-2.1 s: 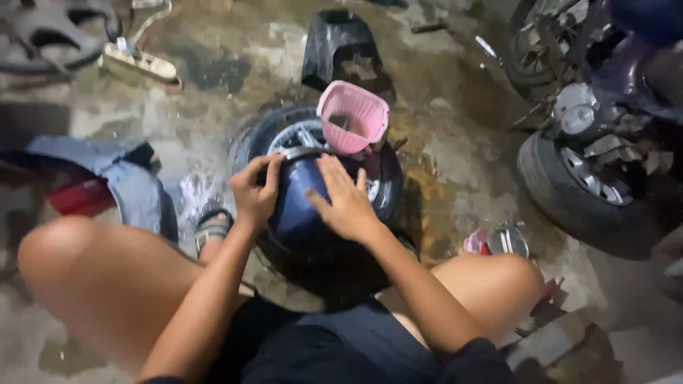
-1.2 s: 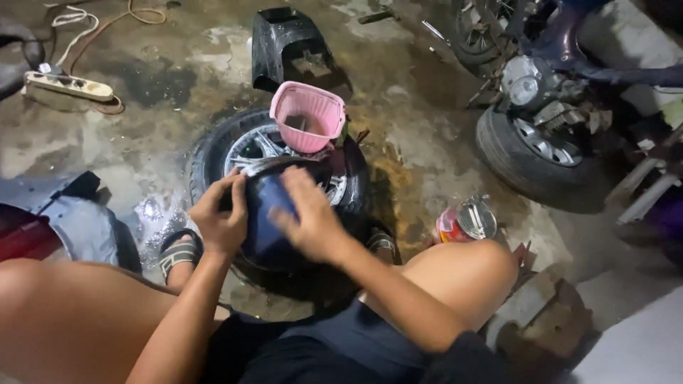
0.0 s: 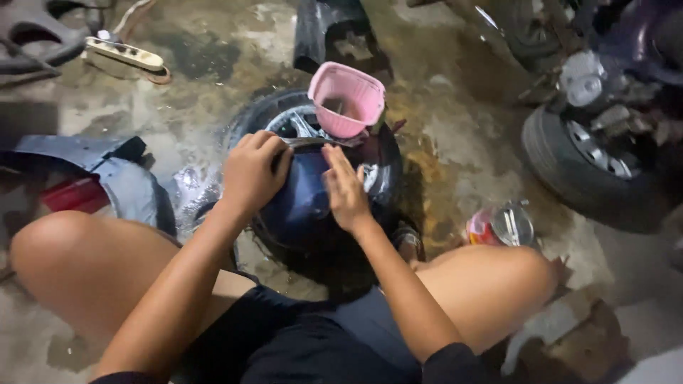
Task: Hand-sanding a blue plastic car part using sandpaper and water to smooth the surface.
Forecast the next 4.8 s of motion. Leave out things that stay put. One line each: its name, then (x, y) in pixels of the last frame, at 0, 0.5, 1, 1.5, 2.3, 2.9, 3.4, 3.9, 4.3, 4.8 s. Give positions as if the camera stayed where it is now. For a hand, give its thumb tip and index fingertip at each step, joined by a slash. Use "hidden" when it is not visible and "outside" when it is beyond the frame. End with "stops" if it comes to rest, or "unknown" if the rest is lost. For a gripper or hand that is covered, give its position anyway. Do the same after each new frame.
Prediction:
dark blue domed plastic shell: (299, 194) (296, 194) (297, 177) (299, 183) (295, 189) (299, 180) (295, 180) (296, 177) (297, 183) (293, 190)
left hand: (289, 150)/(282, 151) (285, 147)/(282, 135) (262, 132)/(264, 120) (272, 139)/(275, 127) (277, 144)/(281, 133) (269, 134)/(272, 128) (268, 136)/(269, 128) (264, 134)/(268, 128) (313, 184)/(316, 161) (318, 193)/(320, 186)
right hand: (327, 173)/(324, 150) (307, 194)/(313, 154) (302, 193)/(314, 160) (325, 179)/(330, 160) (316, 171)/(324, 143) (294, 197)/(322, 157) (318, 161)/(316, 165) (315, 184)/(311, 182) (322, 188)/(314, 189) (336, 153)/(312, 158)

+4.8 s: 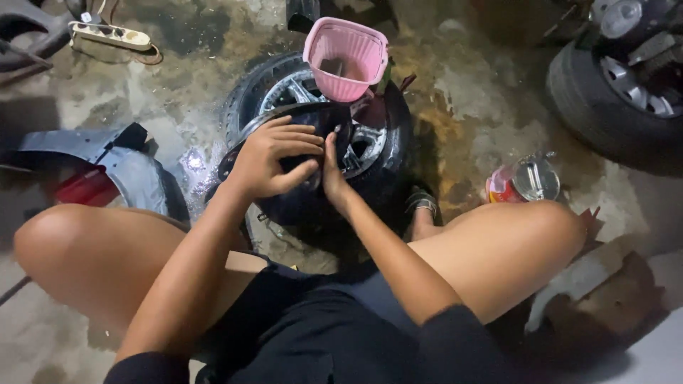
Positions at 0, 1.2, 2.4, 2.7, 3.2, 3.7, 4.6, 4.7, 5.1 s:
left hand: (315, 164)/(317, 155) (327, 190)/(322, 152) (312, 164)/(307, 122) (321, 176)/(321, 138) (307, 154)/(313, 127) (322, 176)/(326, 147) (309, 155)/(312, 141) (320, 171)/(323, 153) (308, 142)/(309, 121)
right hand: (333, 119)/(310, 127) (342, 153)/(326, 160) (334, 113)/(316, 118) (344, 122)/(291, 128) (332, 147)/(303, 141) (346, 127)/(296, 132) (325, 156)/(313, 173) (338, 131)/(292, 133) (332, 140)/(321, 144)

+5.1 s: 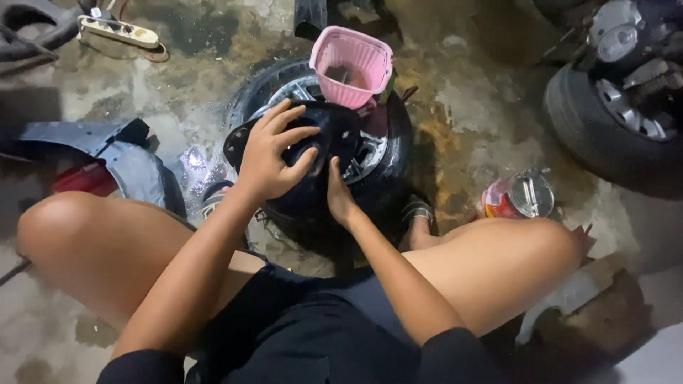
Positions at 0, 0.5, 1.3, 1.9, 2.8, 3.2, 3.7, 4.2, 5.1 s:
dark blue domed plastic shell: (299, 158) (301, 161) (294, 159) (295, 159) (294, 156) (295, 154) (294, 150) (284, 149) (293, 155)
left hand: (314, 150)/(317, 131) (320, 158)/(323, 138) (302, 147)/(307, 131) (306, 146)/(311, 133) (305, 145)/(312, 129) (305, 142)/(309, 128) (301, 142)/(305, 128) (284, 131)/(286, 112) (289, 142)/(293, 132)
right hand: (337, 150)/(325, 154) (343, 148)/(329, 147) (339, 154)/(332, 163) (333, 151)/(329, 158) (326, 143)/(325, 165) (333, 163)/(327, 169) (317, 172)/(324, 175) (315, 159)/(323, 167) (318, 170)/(325, 176)

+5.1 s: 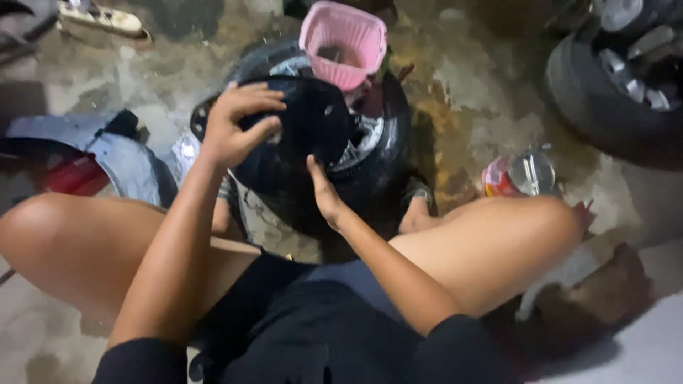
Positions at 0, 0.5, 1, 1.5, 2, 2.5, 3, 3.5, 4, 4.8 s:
small dark sandpaper piece: hidden hidden hidden hidden hidden (318, 183) (322, 172) (309, 167) (314, 178) (312, 174)
left hand: (277, 121)/(282, 111) (293, 140)/(300, 124) (278, 97)/(266, 77) (307, 138)/(298, 103) (302, 133)/(295, 99) (300, 128)/(293, 95) stops
right hand: (311, 152)/(319, 157) (322, 149)/(310, 146) (318, 138)/(312, 148) (326, 150)/(323, 145) (341, 133)/(317, 147) (329, 143)/(303, 141) (338, 133)/(316, 141) (293, 179)/(320, 156) (305, 202)/(322, 158) (284, 188)/(318, 155)

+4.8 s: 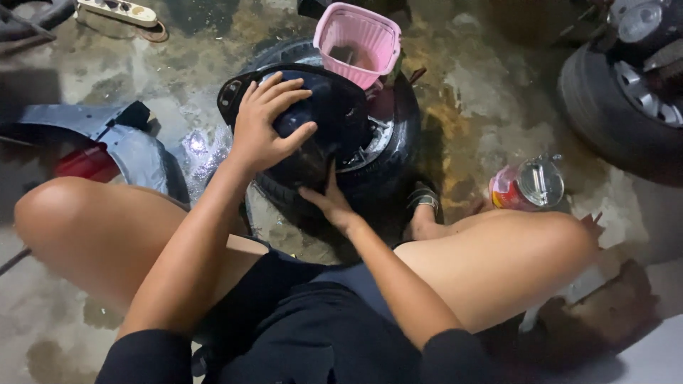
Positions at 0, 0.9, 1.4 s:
right hand: (295, 187)/(329, 155) (300, 219)/(332, 157) (309, 206)/(334, 152)

